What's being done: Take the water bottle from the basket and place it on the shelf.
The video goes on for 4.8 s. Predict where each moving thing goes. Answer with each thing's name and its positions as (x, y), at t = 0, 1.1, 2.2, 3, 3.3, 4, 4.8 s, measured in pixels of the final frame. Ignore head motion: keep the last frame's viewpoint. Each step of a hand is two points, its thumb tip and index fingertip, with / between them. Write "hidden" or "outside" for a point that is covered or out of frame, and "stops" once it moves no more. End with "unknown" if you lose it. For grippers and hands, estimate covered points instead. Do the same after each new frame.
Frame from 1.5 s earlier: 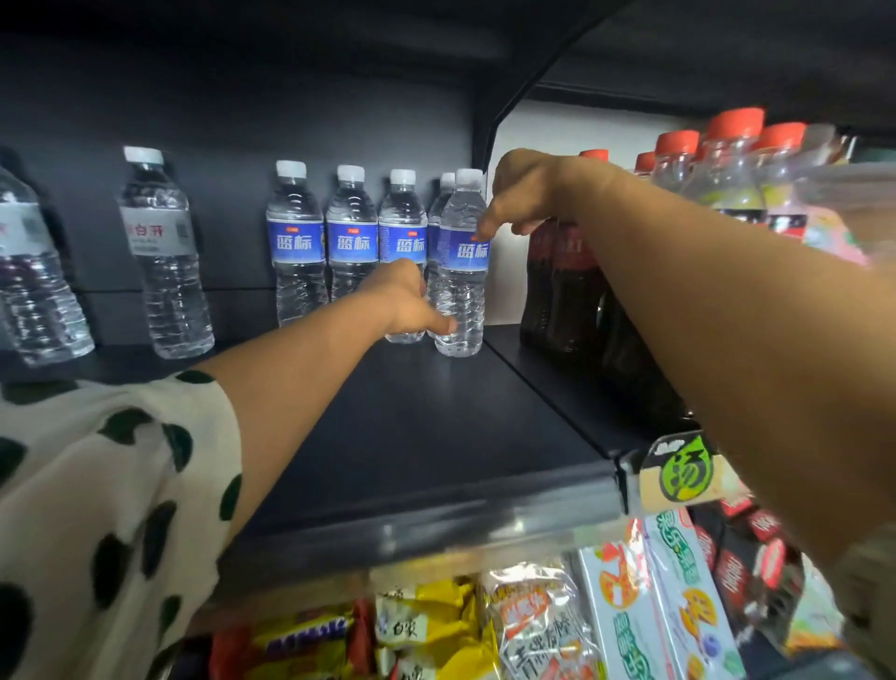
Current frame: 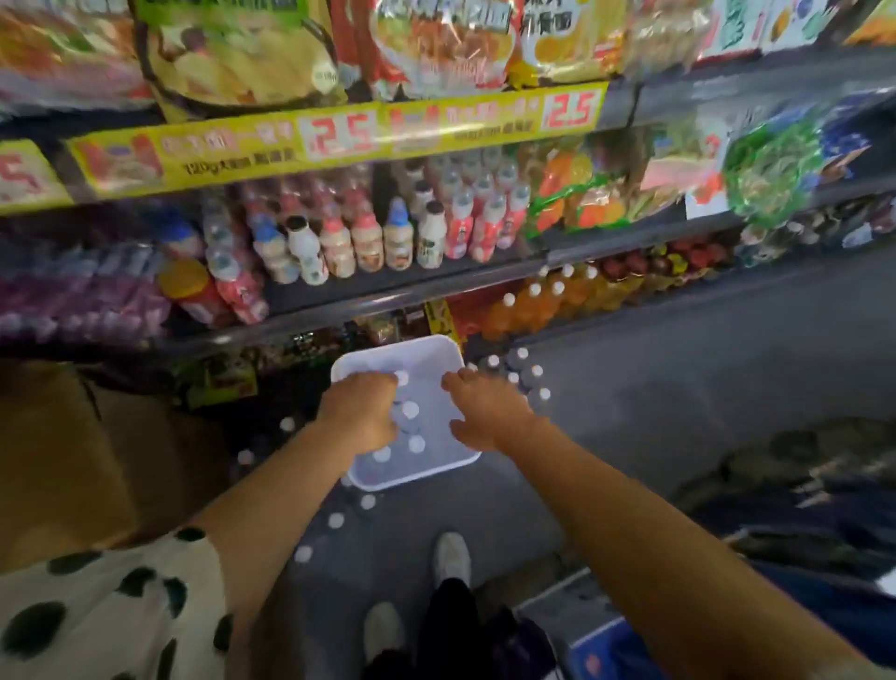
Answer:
blue-label water bottle: (416, 444) (407, 405) hidden hidden hidden hidden hidden
left hand: (397, 417)/(394, 389) (381, 437)/(387, 386) unknown
right hand: (451, 416)/(449, 378) (410, 409)/(407, 379) unknown

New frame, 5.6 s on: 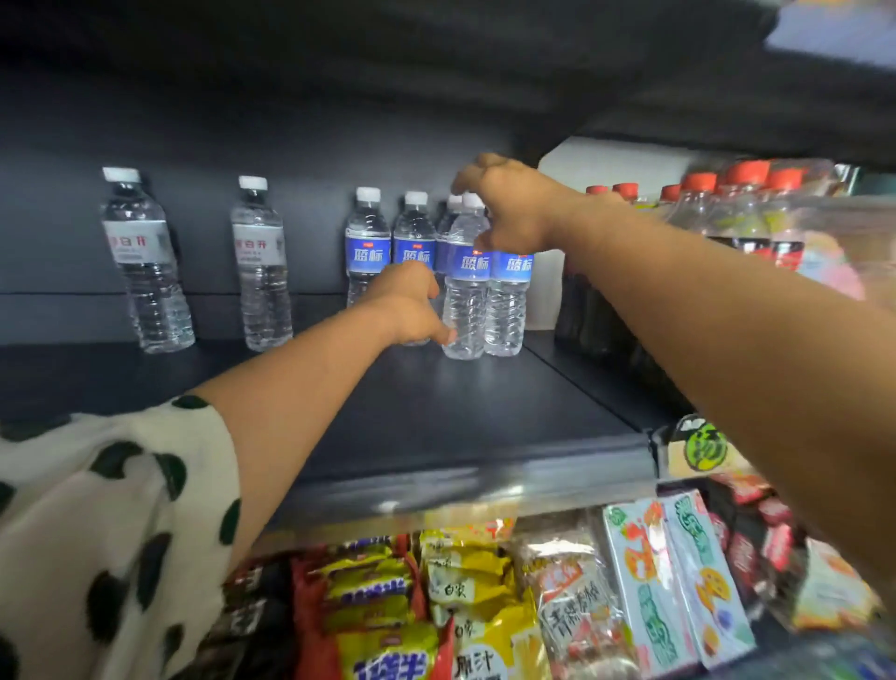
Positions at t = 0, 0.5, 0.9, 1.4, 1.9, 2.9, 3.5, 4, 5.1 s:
blue-label water bottle: hidden outside outside outside outside hidden (285, 380) (439, 294) (425, 277)
left hand: (453, 341)/(435, 317) outside outside outside outside unknown
right hand: (480, 240)/(461, 186) outside/(400, 646) outside outside outside unknown

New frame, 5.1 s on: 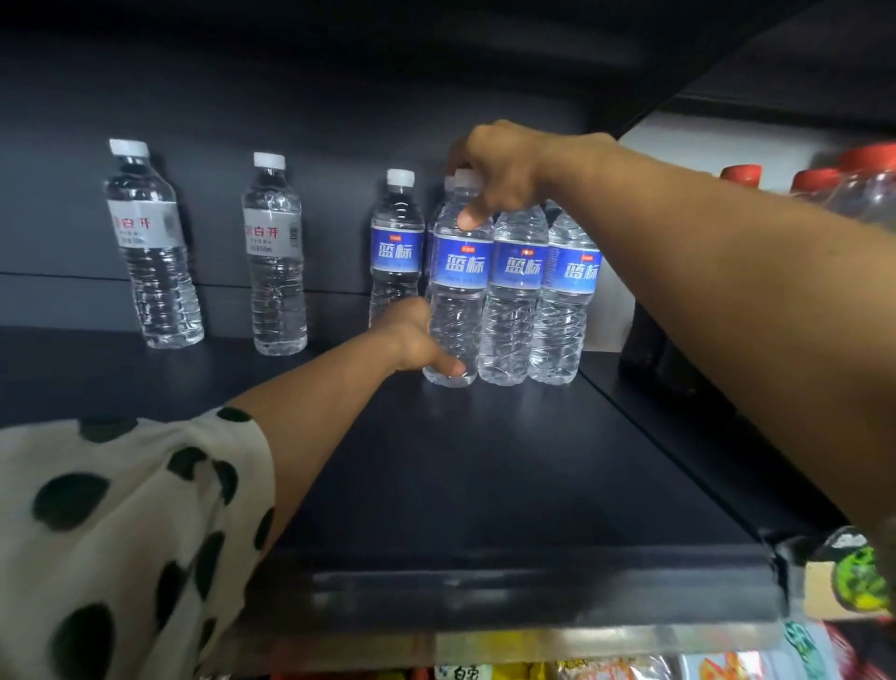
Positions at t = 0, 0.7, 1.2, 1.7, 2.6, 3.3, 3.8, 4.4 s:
left hand: (467, 377)/(442, 337) (463, 367)/(433, 334) (325, 435)/(317, 338) unknown
right hand: (457, 228)/(456, 188) (448, 225)/(449, 163) (432, 346)/(448, 237) unknown

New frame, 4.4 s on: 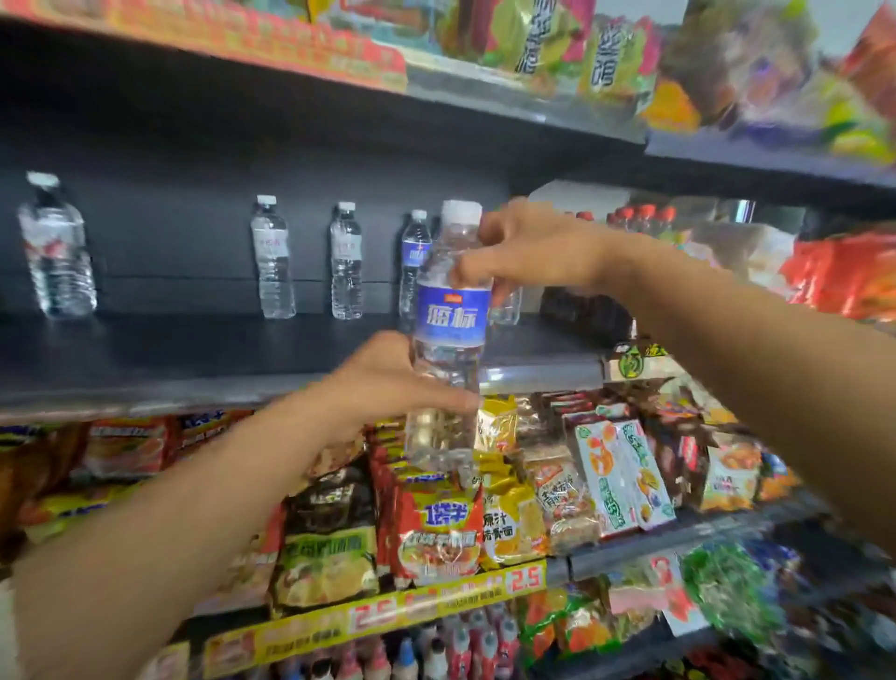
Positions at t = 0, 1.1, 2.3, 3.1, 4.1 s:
blue-label water bottle: (449, 334) (433, 269) (423, 265) stops
left hand: (477, 411)/(464, 384) (427, 328)/(422, 311) (427, 317)/(419, 303) (429, 319)/(420, 296) outside
right hand: (454, 274)/(473, 279) (429, 241)/(435, 244) (425, 246)/(435, 228) (466, 300)/(463, 284) outside

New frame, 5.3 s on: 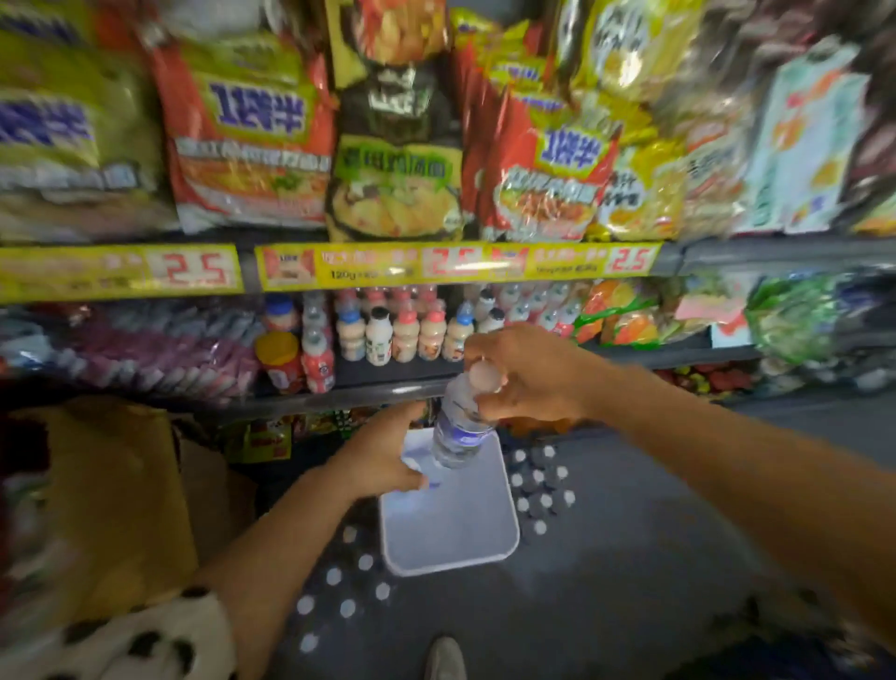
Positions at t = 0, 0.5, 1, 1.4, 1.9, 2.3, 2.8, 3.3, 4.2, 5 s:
blue-label water bottle: (463, 418) outside hidden hidden outside outside outside outside outside outside
left hand: (435, 486)/(436, 407) (615, 332)/(606, 219) (876, 132)/outside outside outside outside outside outside outside (515, 414)/(521, 403)
right hand: (484, 402)/(487, 377) outside unknown

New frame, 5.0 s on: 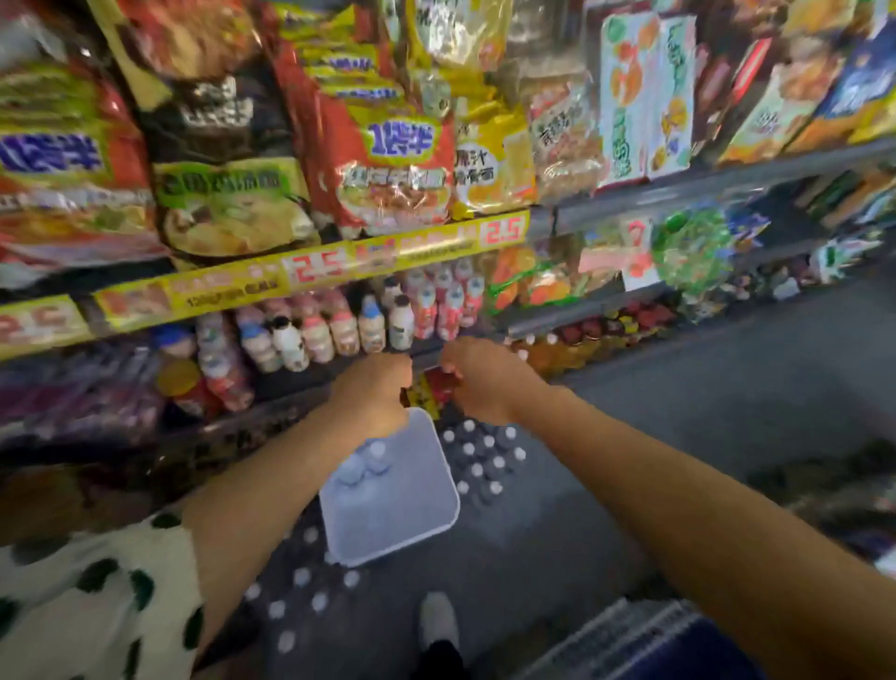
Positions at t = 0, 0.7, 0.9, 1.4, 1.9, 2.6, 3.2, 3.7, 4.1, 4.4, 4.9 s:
blue-label water bottle: (377, 457) (377, 457) (372, 455) (347, 367) (186, 90) hidden outside outside outside outside outside
left hand: (395, 405)/(402, 393) (351, 483)/(347, 451) (344, 486)/(341, 455) (361, 442)/(360, 372) (341, 369)/(362, 272) unknown
right hand: (462, 384)/(450, 368) (380, 462)/(365, 436) (379, 450)/(368, 430) (338, 328)/(329, 296) unknown

